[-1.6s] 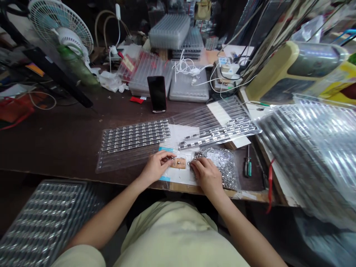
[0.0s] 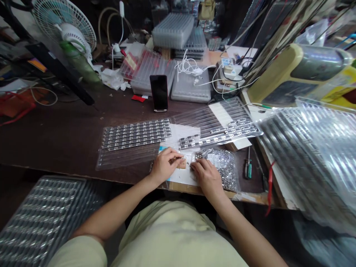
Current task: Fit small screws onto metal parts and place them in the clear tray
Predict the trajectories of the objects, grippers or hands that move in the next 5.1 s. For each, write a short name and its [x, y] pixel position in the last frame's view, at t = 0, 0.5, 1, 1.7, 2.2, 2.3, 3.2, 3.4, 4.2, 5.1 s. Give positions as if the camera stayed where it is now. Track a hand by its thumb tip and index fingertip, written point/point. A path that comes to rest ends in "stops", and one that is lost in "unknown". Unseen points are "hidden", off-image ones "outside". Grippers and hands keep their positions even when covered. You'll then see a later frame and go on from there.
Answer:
small metal part: [175, 159] [171, 149] [167, 140] [167, 139] [167, 139] [167, 139] [167, 139] [167, 139] [167, 139] hidden
small metal part: [196, 136] [196, 136] [196, 136] [179, 137] [169, 158] [170, 160] [169, 158] [169, 157] [180, 164] [167, 139]
left hand: [182, 160]/[183, 157] [186, 164]/[187, 162] [175, 142]/[174, 140] [183, 138]/[182, 139] [174, 160]/[175, 157] [176, 161]/[177, 159] [174, 157]/[175, 155] [173, 156]/[174, 155] [185, 164]/[187, 162] [170, 139]/[172, 138]
right hand: [193, 166]/[191, 164] [198, 163]/[195, 162] [184, 163]/[185, 163] [181, 164]/[179, 158] [195, 164]/[194, 166] [196, 163]/[195, 165] [177, 162]/[178, 162] [180, 162]/[179, 157] [196, 164]/[192, 164] [184, 162]/[184, 163]

